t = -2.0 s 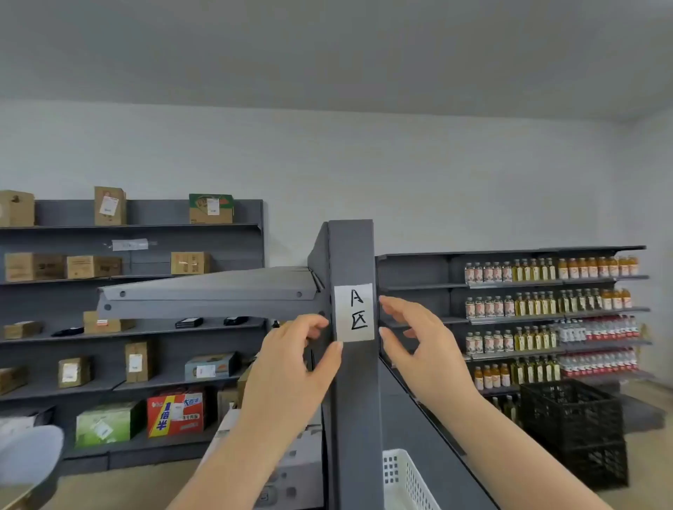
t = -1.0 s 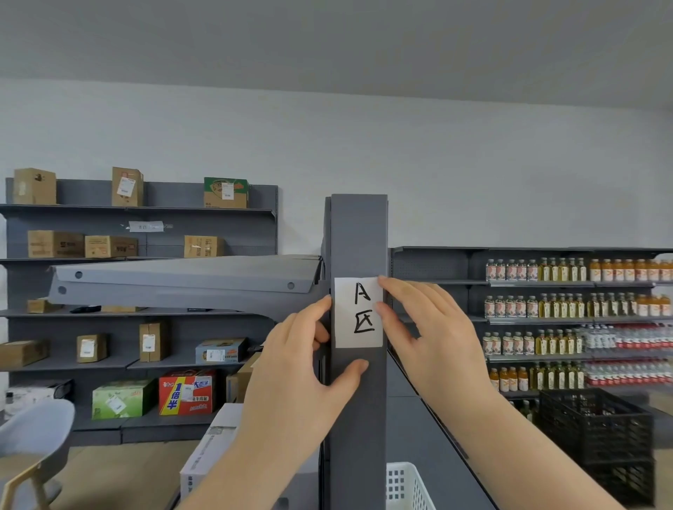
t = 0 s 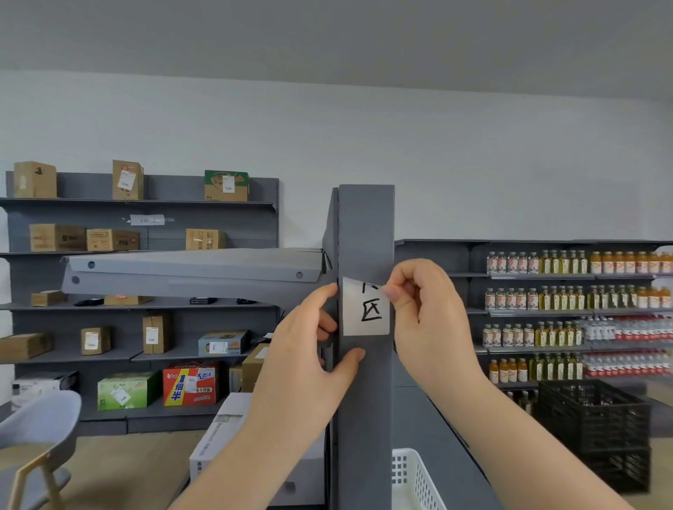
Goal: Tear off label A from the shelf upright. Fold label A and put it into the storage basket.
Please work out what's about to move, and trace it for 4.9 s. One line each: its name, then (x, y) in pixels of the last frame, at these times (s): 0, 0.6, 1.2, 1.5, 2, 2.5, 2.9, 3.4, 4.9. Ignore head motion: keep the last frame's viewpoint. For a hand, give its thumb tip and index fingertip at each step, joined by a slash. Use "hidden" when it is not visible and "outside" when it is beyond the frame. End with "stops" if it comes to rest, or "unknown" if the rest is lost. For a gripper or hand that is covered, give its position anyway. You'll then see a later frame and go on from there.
white label marked A: (366, 307) (382, 317) (441, 431) (474, 458) (489, 508) (487, 509) outside outside hidden
left hand: (362, 355)/(345, 287) (381, 363)/(369, 325) (412, 375)/(447, 401) (476, 447)/(474, 426) (487, 502)/(469, 467) (484, 495)/(488, 495) outside outside outside
right hand: (391, 287)/(388, 295) (421, 293)/(420, 302) (460, 407)/(458, 409) (493, 459)/(496, 459) (498, 482)/(498, 488) outside outside outside outside

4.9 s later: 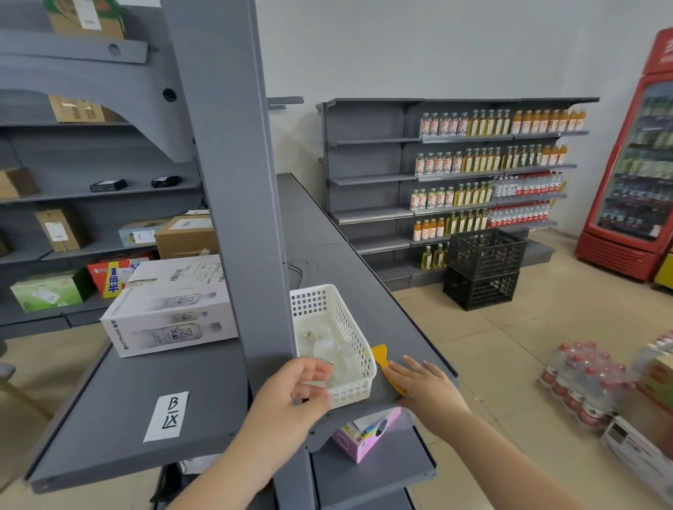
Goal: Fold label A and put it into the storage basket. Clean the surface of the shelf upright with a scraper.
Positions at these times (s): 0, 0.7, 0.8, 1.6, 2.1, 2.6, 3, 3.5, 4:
yellow plastic scraper: (388, 368) (419, 25) outside (191, 19) (207, 121) outside outside (238, 148) (334, 194)
left hand: (328, 398)/(340, 374) outside (58, 1)/outside (173, 114)/(128, 48) (169, 113)/(123, 45) (172, 115)/(125, 45) (175, 120)/(125, 43) (173, 117)/(119, 32) (279, 208)/(272, 135)
right hand: (397, 391)/(385, 359) outside outside outside (220, 89)/(193, 54) outside outside (249, 112)/(231, 88) (343, 186)/(344, 176)

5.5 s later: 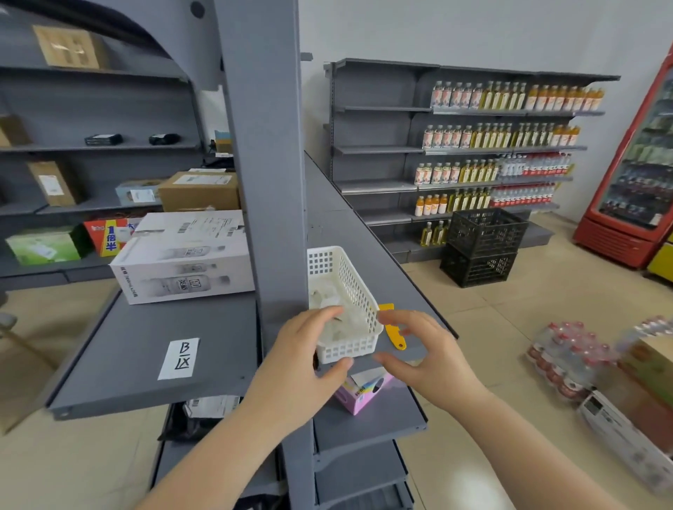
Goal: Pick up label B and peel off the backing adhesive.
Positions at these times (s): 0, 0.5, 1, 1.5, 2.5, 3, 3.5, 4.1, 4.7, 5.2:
white label marked B: (179, 359) (179, 359) (168, 369) (168, 365) (194, 339) (197, 348) (203, 359) (194, 357) (178, 330) (178, 331)
left hand: (351, 357)/(346, 306) (180, 393)/(161, 346) (130, 413)/(116, 375) (145, 362)/(157, 357) (176, 379)/(188, 383) (156, 339)/(170, 343) (156, 351)/(166, 358) (149, 362)/(152, 370) (162, 339)/(180, 335) (171, 343)/(189, 339)
right hand: (375, 356)/(377, 317) (201, 403)/(192, 353) (174, 397)/(166, 384) (186, 365)/(176, 367) (192, 304)/(192, 308) (188, 310)/(185, 313) (186, 325)/(180, 328) (158, 331)/(150, 333) (174, 336)/(171, 337) (182, 336)/(181, 338)

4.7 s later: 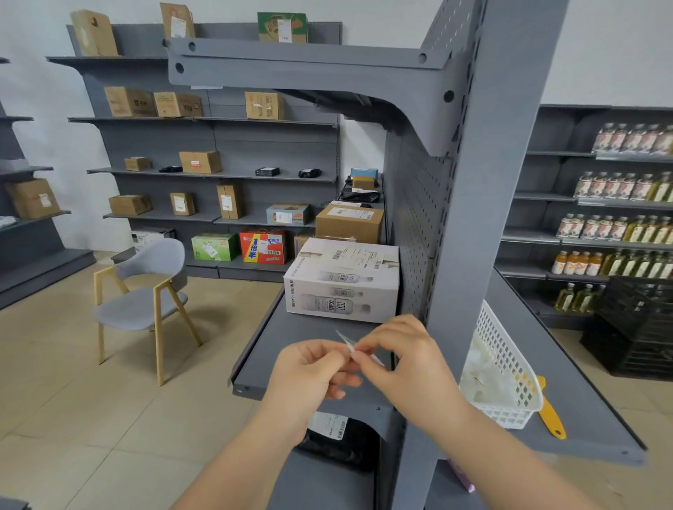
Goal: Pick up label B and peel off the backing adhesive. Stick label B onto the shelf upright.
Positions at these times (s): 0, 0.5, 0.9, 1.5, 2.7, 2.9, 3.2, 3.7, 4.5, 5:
white label marked B: (357, 350) (358, 351) (373, 355) (466, 364) (621, 377) (589, 365) (557, 344) (513, 284) (517, 90) (518, 80)
white label backing paper: hidden hidden (364, 362) (412, 369) (506, 367) (507, 368) (510, 370) (516, 375) hidden hidden
left hand: (344, 354)/(358, 355) (350, 360)/(366, 361) (344, 360)/(356, 364) (374, 374)/(384, 381) (518, 370)/(511, 360) (537, 371)/(536, 344) (556, 355)/(560, 341) (509, 283)/(527, 270) (497, 78)/(499, 102) (497, 75)/(480, 112)
right hand: (355, 355)/(355, 356) (364, 357)/(364, 359) (392, 351)/(391, 357) (503, 375)/(499, 379) (668, 397)/(662, 400) (627, 379)/(621, 382) (578, 342)/(572, 346) (551, 260)/(548, 269) (555, 39)/(561, 53) (551, 35)/(557, 46)

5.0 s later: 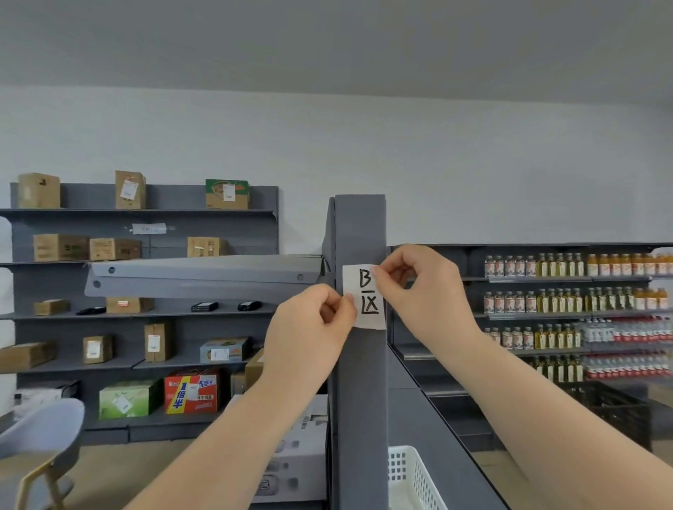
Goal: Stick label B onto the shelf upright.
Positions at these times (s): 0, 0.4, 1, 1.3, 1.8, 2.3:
left hand: (349, 294)/(344, 316) (352, 296)/(343, 316) (366, 256)/(332, 244) (375, 283)/(329, 243) (367, 316)/(326, 252) (343, 319)/(328, 254)
right hand: (377, 270)/(382, 278) (375, 271)/(386, 282) (369, 260)/(389, 266) (369, 282)/(386, 280) (369, 320)/(385, 311) (386, 323)/(386, 315)

